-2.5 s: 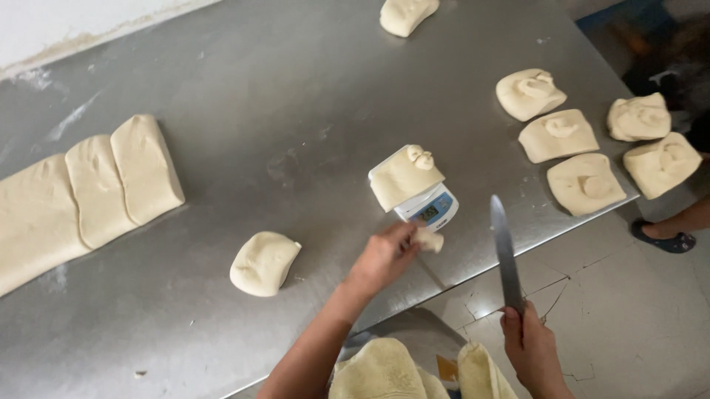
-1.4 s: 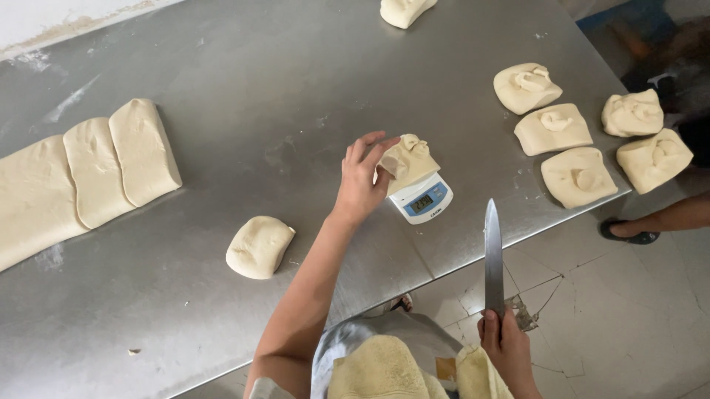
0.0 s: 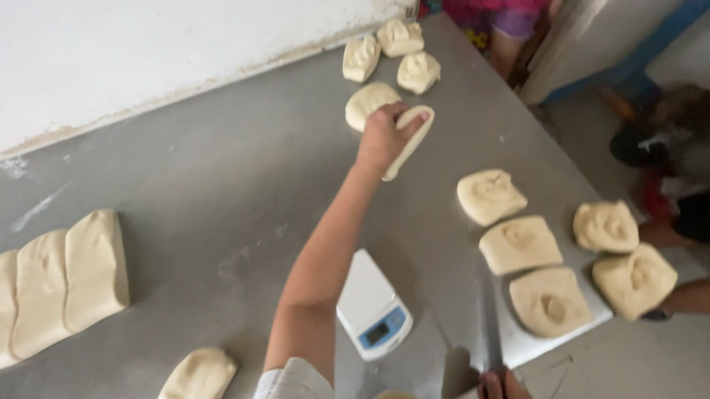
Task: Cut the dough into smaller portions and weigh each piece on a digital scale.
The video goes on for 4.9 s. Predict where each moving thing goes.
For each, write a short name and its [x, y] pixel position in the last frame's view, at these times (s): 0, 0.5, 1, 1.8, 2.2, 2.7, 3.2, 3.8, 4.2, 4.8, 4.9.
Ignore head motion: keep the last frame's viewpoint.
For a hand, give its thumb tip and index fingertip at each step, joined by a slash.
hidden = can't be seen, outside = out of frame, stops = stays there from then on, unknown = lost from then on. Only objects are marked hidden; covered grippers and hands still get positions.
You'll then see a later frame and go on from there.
kitchen knife with black handle: [490, 338] [458, 336] [425, 333] outside [483, 395] [435, 362] [282, 388] [117, 386] [145, 387] [384, 393] [347, 382]
rounded dimpled dough portion: [200, 376] [200, 376] [200, 376] [364, 285] [355, 281] stops
dough slice with rounded end: [95, 269] [95, 269] [95, 269] [95, 269] [95, 269] [95, 269] [95, 269] [129, 260] [24, 286] outside outside
left hand: [426, 116]/[411, 116] [437, 160]/[419, 121] [129, 333]/[141, 325] [374, 264]/[369, 254] [265, 213]/[274, 181] [207, 260]/[214, 235] [82, 285]/[102, 263] [111, 210]/[108, 201] [49, 240]/[45, 243] outside [64, 395]/[72, 379]

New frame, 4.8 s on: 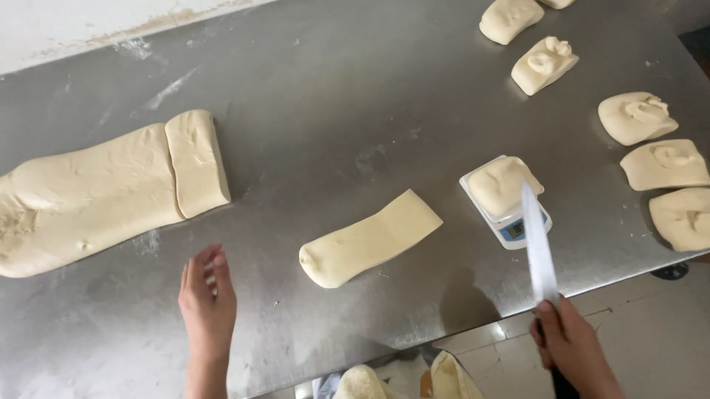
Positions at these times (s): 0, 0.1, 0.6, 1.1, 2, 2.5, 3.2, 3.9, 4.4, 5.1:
kitchen knife with black handle: [544, 277] [502, 268] [373, 239] [457, 332] [539, 304] [544, 298] [592, 319] [504, 283] [398, 269] [386, 261]
rounded dimpled dough portion: [501, 185] [501, 185] [501, 185] [501, 185] [465, 144] [400, 146] stops
dough slice with rounded end: [368, 239] [368, 239] [368, 239] [368, 239] [368, 239] [368, 239] [368, 239] [368, 239] [344, 273] [346, 266]
flat square-cut dough piece: hidden hidden [403, 221] [403, 221] [403, 221] [460, 213] [496, 185] stops
left hand: [218, 260]/[220, 249] [263, 242]/[264, 230] [358, 231]/[349, 226] [355, 225]/[350, 194] [468, 123]/[453, 113] [480, 184]/[461, 186] [385, 119]/[379, 119] [283, 209]/[285, 207] [350, 242]/[341, 242] [354, 239]/[348, 232]
right hand: [541, 304]/[541, 324] [497, 291]/[494, 310] [400, 258]/[396, 267] [476, 397]/[485, 367] [538, 322]/[529, 338] [541, 321]/[533, 335] [584, 339]/[569, 350] [498, 307]/[497, 320] [413, 300]/[424, 309] [404, 300]/[408, 297]

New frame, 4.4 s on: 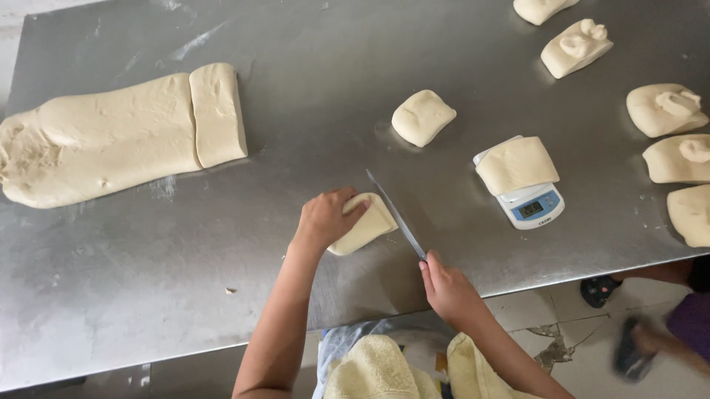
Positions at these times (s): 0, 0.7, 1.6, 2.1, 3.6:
kitchen knife with black handle: [409, 237] [398, 227] [526, 139] outside [558, 226]
dough slice with rounded end: [361, 224] [361, 223] [372, 222] [565, 166] [549, 162]
flat square-cut dough piece: [517, 165] [517, 165] [508, 165] [676, 172] [494, 224]
left hand: [366, 203]/[356, 204] [369, 202]/[363, 196] [379, 206]/[374, 199] [576, 135]/[555, 146] [481, 210]/[495, 202]
right hand: [422, 268]/[431, 278] [412, 266]/[416, 265] [508, 164]/[535, 172] outside [542, 276]/[525, 244]

